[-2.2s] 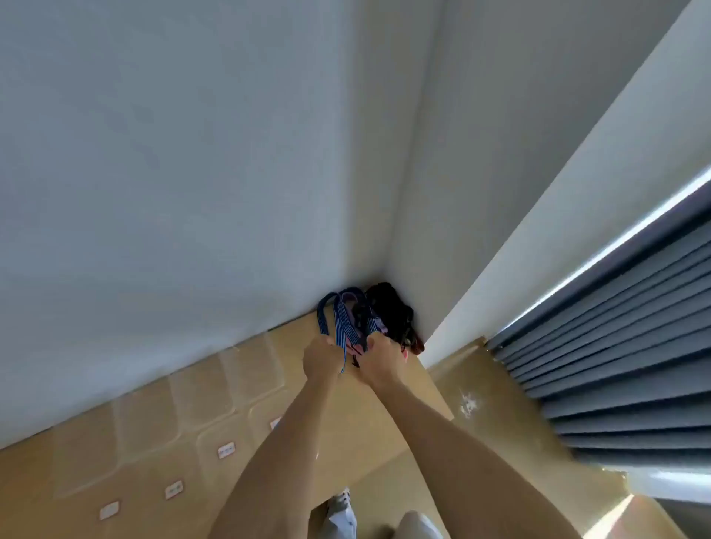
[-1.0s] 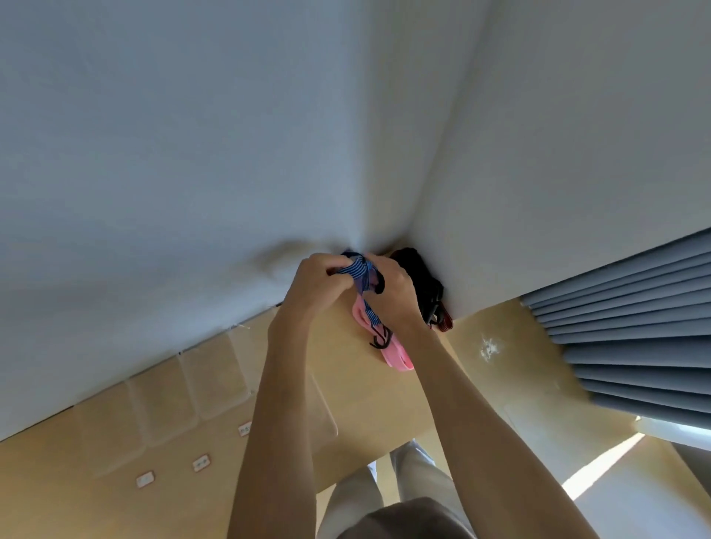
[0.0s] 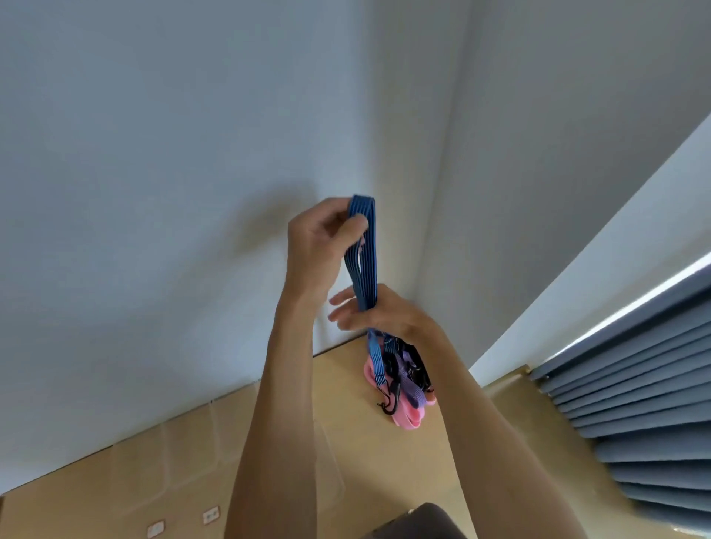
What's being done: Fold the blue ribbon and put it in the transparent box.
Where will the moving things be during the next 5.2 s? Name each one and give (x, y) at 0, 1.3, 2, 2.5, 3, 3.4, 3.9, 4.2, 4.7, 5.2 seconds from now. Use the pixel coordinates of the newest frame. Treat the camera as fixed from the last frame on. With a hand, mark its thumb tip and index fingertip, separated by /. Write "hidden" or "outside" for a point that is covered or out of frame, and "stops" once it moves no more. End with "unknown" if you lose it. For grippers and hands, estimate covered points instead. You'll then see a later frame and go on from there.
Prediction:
blue striped ribbon: (364, 272) (364, 268) (366, 316) (339, 350) (268, 441) (243, 515) outside outside (206, 516) (197, 514)
left hand: (360, 221)/(368, 210) (364, 205)/(368, 206) (340, 361)/(305, 313) (337, 339)/(355, 364) (257, 473)/(255, 482) outside outside outside (178, 529)/(188, 518) (163, 533)/outside
right hand: (342, 327)/(335, 310) (343, 319)/(332, 320) (368, 295)/(345, 286) (346, 293)/(347, 295) (261, 432)/(251, 436) (240, 493)/(230, 490) outside outside/(207, 526) (197, 523)/(213, 506) (202, 524)/(202, 514)

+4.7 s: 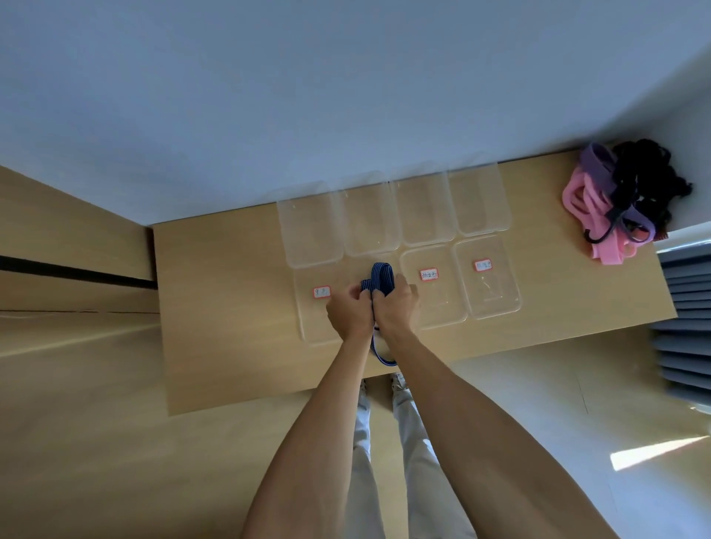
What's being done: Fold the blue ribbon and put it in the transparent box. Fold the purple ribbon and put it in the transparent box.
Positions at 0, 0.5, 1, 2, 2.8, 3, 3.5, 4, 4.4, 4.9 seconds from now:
purple ribbon: (613, 194) (613, 194) (613, 194) (635, 189) (682, 109) outside outside outside (663, 132) (655, 118)
left hand: (362, 294)/(367, 288) (349, 294)/(357, 300) (431, 252)/(430, 225) (656, 156)/(647, 151) outside outside outside outside outside outside/(698, 100)
right hand: (382, 293)/(391, 284) (392, 295)/(388, 287) (491, 281)/(496, 250) (702, 182)/(693, 169) (709, 108)/outside outside outside outside outside outside

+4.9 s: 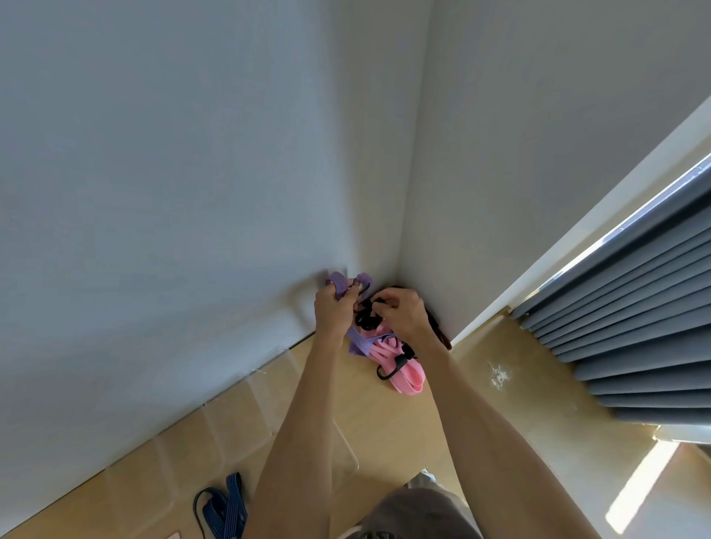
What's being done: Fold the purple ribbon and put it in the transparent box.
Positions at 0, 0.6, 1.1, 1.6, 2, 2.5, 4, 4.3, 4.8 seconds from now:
purple ribbon: (351, 306) (344, 317) (351, 294) (359, 301) (395, 277) (382, 328) (408, 321) (413, 305) (408, 269)
red striped ribbon: (442, 345) (442, 345) (442, 345) (442, 345) (442, 345) hidden (375, 334) (379, 350) (379, 350)
left hand: (355, 290)/(353, 301) (347, 283)/(340, 284) (344, 222)/(342, 243) (357, 323)/(361, 299) (363, 305)/(370, 320) (371, 313)/(379, 316) (374, 339)/(366, 340) (393, 308)/(403, 314) (344, 243)/(350, 237)
right hand: (379, 309)/(374, 304) (353, 309)/(350, 302) (361, 289)/(355, 289) (375, 257)/(369, 245) (427, 245)/(415, 224) (385, 309)/(383, 313) (417, 323)/(418, 327) (407, 290)/(406, 305) (420, 261)/(417, 271)

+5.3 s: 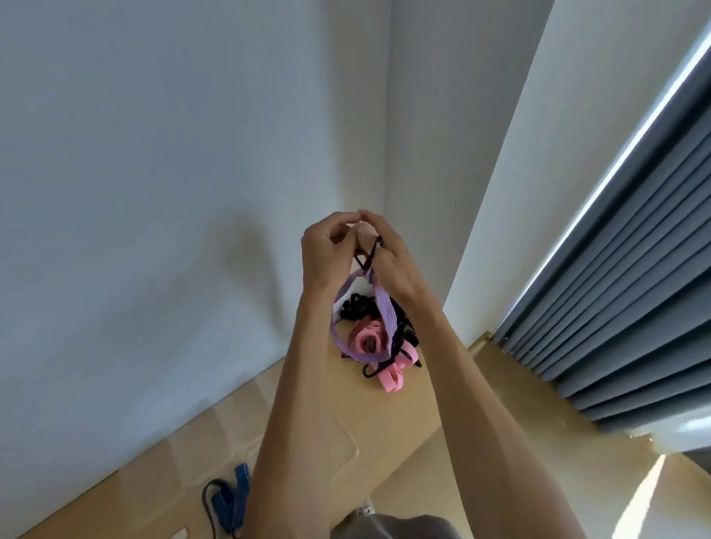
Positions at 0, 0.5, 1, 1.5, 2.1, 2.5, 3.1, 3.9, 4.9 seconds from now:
purple ribbon: (372, 311) (393, 392) (341, 386) (289, 432) (298, 445) (278, 466) (283, 527) (244, 498) (246, 514)
left hand: (356, 231)/(365, 222) (417, 369)/(423, 374) (369, 402)/(361, 385) (290, 407)/(269, 362) outside (236, 513)/(251, 514) outside (209, 531)/outside (190, 533)/(196, 524)
right hand: (367, 238)/(353, 223) (390, 289)/(405, 289) (376, 403)/(390, 375) (272, 424)/(258, 422) (306, 439)/(296, 447) (258, 516)/(255, 511) outside (234, 504)/(228, 509) (235, 507)/(239, 492)

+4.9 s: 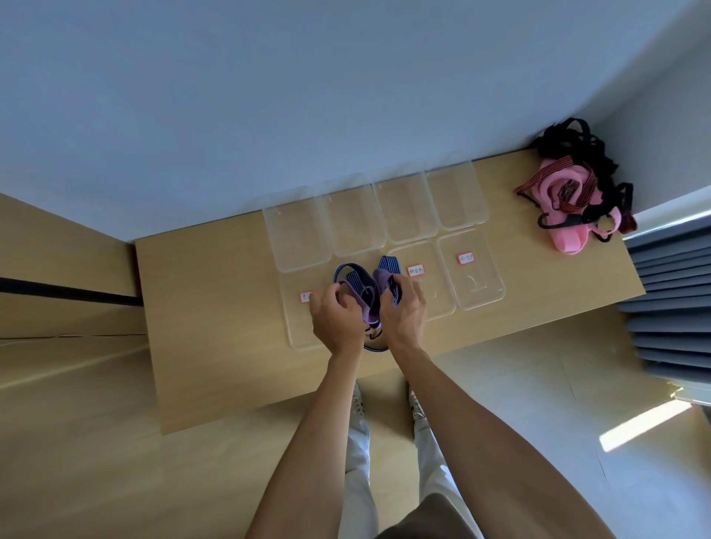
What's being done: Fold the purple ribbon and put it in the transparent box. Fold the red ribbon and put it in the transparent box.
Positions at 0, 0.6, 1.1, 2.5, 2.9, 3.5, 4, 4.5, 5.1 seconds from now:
red striped ribbon: (571, 189) (571, 189) (571, 189) (697, 73) outside outside outside outside outside
left hand: (340, 296)/(344, 291) (418, 290)/(423, 286) (583, 194)/(587, 193) (656, 124)/(672, 122) (697, 66)/outside outside outside outside outside
right hand: (390, 293)/(392, 281) (470, 313)/(467, 297) (637, 211)/(629, 196) outside outside outside outside outside/(705, 134) outside

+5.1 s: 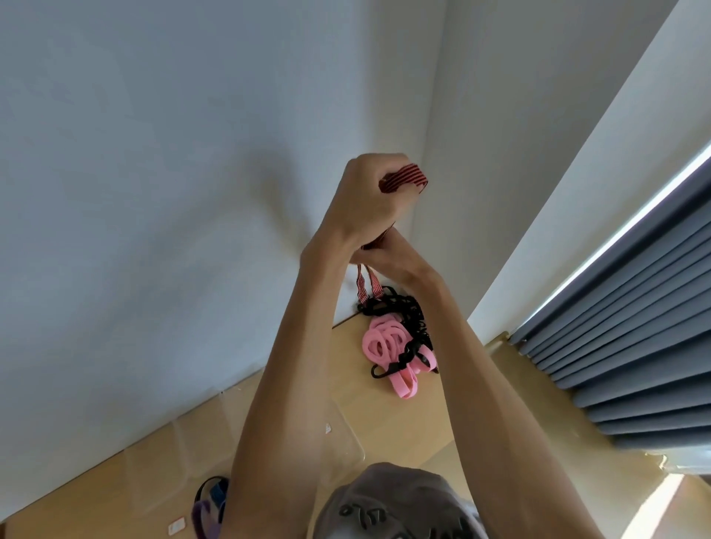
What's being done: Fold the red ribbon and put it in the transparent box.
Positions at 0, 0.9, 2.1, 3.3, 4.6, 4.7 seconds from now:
red striped ribbon: (387, 217) (374, 266) (353, 284) (217, 514) (209, 529) outside
left hand: (407, 189)/(392, 201) (346, 296)/(344, 310) (306, 233)/(319, 245) (217, 530)/(223, 534) (191, 518)/(199, 502) (208, 502)/(218, 493)
right hand: (344, 258)/(350, 254) (373, 231)/(376, 233) (336, 306)/(342, 300) (216, 517)/(231, 483) (252, 512)/(264, 487) (264, 506)/(277, 474)

